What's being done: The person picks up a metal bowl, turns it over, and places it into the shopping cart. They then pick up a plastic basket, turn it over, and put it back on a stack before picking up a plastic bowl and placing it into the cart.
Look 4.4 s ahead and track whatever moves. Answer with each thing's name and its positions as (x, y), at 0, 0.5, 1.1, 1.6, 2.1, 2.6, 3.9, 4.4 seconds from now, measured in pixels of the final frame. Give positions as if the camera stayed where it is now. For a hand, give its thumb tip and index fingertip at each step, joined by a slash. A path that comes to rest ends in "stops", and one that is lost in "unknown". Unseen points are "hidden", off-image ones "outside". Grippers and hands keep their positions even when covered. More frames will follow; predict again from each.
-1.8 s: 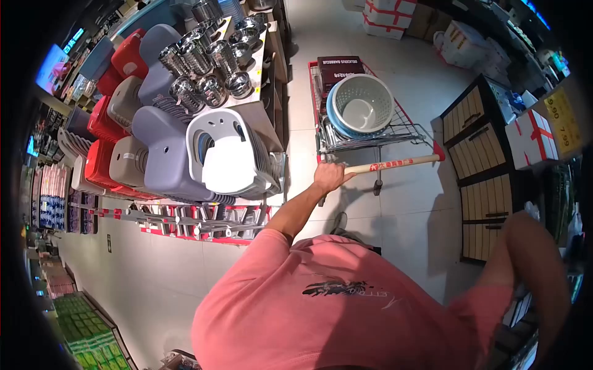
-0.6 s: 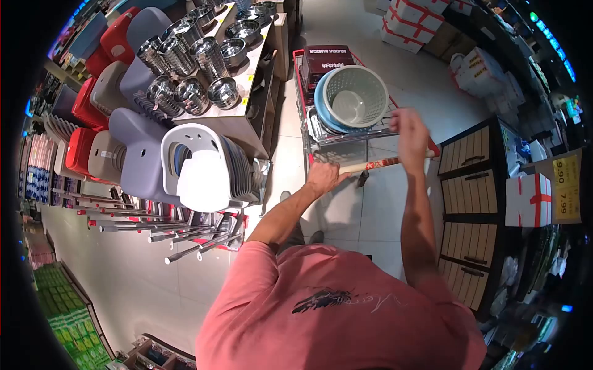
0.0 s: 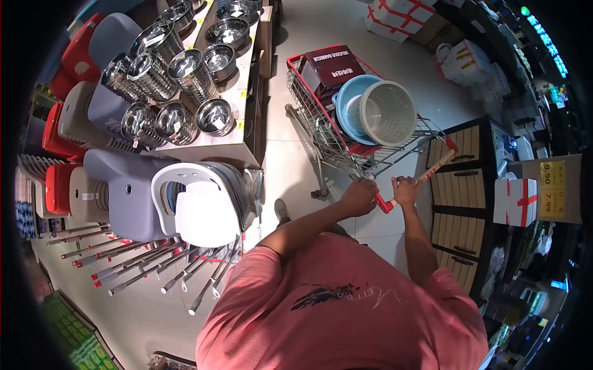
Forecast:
red-trimmed wire shopping cart: (363, 125) (362, 120) (362, 117) (361, 109) stops
small steel bowl: (215, 117) (215, 117) (215, 117) (213, 116) (219, 97) (231, 56) (251, 52) (257, 47)
left hand: (376, 202)/(376, 194) (311, 151)/(311, 152) (220, 138)/(224, 147) (201, 125)/(202, 134) (204, 111)/(206, 116) (214, 64)/(219, 78) (228, 35)/(233, 61) (230, 41)/(246, 62)
right hand: (394, 178)/(398, 182) (376, 171)/(386, 177) (379, 157)/(391, 161) (225, 100)/(234, 97) (231, 81)/(228, 77) (244, 39)/(243, 41) (263, 58)/(269, 58) (273, 34)/(276, 48)

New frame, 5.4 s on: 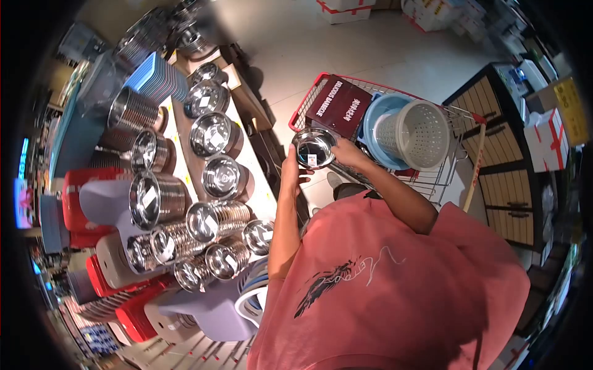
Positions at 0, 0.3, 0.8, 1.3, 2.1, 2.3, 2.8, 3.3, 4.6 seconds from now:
small steel bowl: (314, 148) (335, 135) (337, 103) (339, 96) stops
small steel bowl: (260, 236) (260, 236) (260, 236) (260, 236) (259, 234) (263, 235) (296, 142) (359, 99) (351, 92)
left hand: (291, 144)/(308, 155) (321, 139)/(322, 140) (327, 114)/(326, 100) (320, 131)/(316, 127) (259, 252)/(249, 254) (259, 255)/(249, 253) (267, 155)/(272, 142) (338, 90)/(338, 79) (326, 98)/(329, 83)
right hand: (332, 149)/(332, 154) (347, 139)/(347, 146) (347, 110)/(349, 113) (339, 118)/(337, 122) (267, 224)/(264, 215) (272, 220)/(271, 214) (328, 131)/(321, 123) (388, 104)/(382, 99) (368, 104)/(376, 90)

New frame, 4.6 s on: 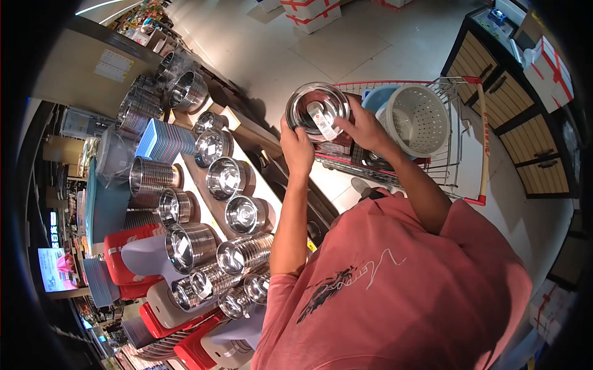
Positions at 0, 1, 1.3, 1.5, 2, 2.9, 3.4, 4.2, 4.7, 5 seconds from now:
small steel bowl: (318, 112) (339, 149) (335, 129) (328, 110) (327, 105) (323, 113) stops
left hand: (297, 126)/(295, 111) (325, 154)/(326, 153) (323, 135)/(321, 137) (315, 122)/(309, 119) (317, 113)/(309, 109) (286, 246)/(280, 244) (291, 272)/(289, 275) stops
right hand: (334, 119)/(342, 99) (352, 147)/(358, 148) (351, 128)/(357, 127) (342, 112)/(349, 111) (340, 107)/(346, 103) (286, 220)/(287, 216) (291, 246)/(291, 236) (295, 243)/(297, 236) stops

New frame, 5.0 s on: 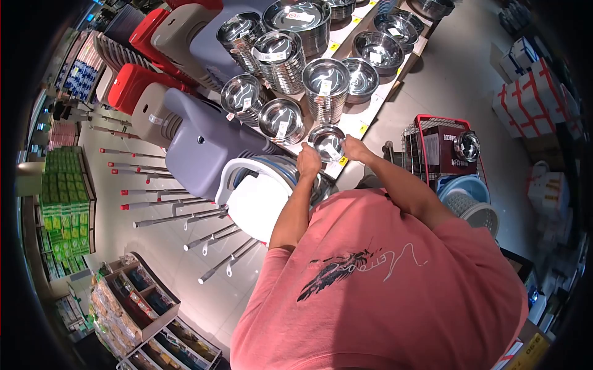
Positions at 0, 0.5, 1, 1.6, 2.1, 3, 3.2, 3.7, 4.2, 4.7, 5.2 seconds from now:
steel bowl with white label: (281, 119) (281, 120) (282, 120) (293, 135) (304, 130) (314, 130) (319, 129) (329, 127) (345, 128) (379, 124) (409, 119)
left hand: (312, 151)/(306, 148) (291, 142)/(289, 149) (264, 127)/(259, 121) (269, 143)/(273, 127) (282, 132)/(287, 121) unknown
right hand: (340, 141)/(347, 144) (340, 132)/(349, 140) (297, 123)/(306, 127) (319, 126)/(323, 122) (332, 120)/(332, 122) (340, 117)/(342, 128) (346, 116)/(347, 128) (357, 118)/(356, 126) (377, 121)/(368, 112) (414, 124)/(404, 114) (442, 124)/(431, 121)

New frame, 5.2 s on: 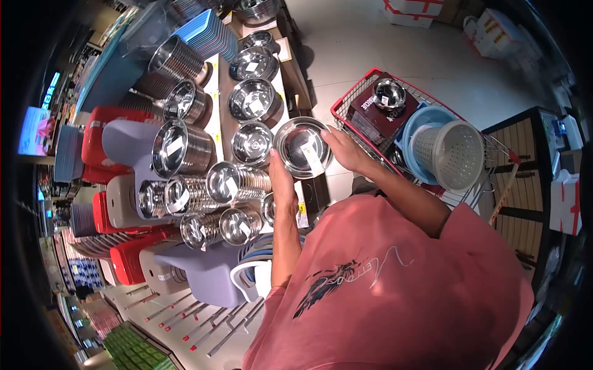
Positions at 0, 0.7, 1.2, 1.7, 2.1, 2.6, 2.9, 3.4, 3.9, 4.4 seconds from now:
steel bowl with white label: (304, 148) (333, 113) (337, 110) (368, 106) (392, 92) stops
left hand: (271, 150)/(288, 145) (305, 107)/(316, 110) (314, 99)/(323, 103) (349, 100)/(346, 103) (378, 84)/(373, 85) (378, 86)/(376, 85) (375, 91)/(372, 82) (352, 108)/(350, 106) (310, 159)/(307, 154) (308, 182)/(302, 175)
right hand: (325, 131)/(319, 133) (358, 105)/(351, 103) (359, 106)/(357, 109) (385, 108)/(389, 111) (406, 96)/(409, 101) (405, 95)/(408, 99) (406, 94)/(407, 98) (396, 130)/(394, 135) (382, 152)/(382, 161) (385, 168)/(384, 179)

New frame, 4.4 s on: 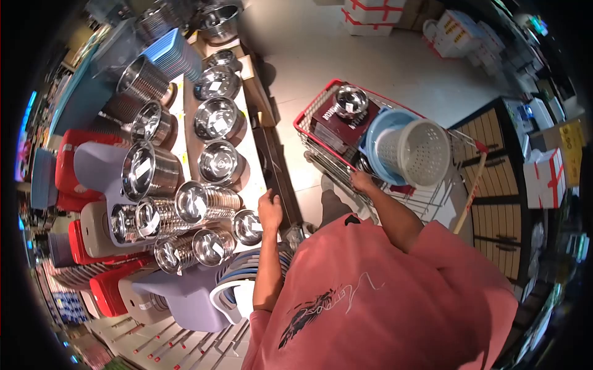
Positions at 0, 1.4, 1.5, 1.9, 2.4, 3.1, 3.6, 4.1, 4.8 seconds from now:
red-trimmed wire shopping cart: (389, 155) (387, 154) (387, 156) (386, 158) (398, 161) (414, 181) (416, 178) stops
left hand: (276, 196)/(270, 190) (286, 197)/(278, 194) (286, 197)/(278, 195) (287, 200)/(279, 196) (287, 195)/(280, 195) (438, 252)/(436, 245) (438, 256)/(431, 246) (437, 256)/(429, 246) (425, 249)/(427, 246)
right hand: (352, 175)/(352, 186) (364, 187)/(361, 194) (368, 192)/(366, 199) (403, 242)/(403, 245) (449, 240)/(443, 240) (457, 210)/(456, 215) (457, 211)/(455, 213) (450, 220)/(448, 216) (448, 219)/(446, 218)

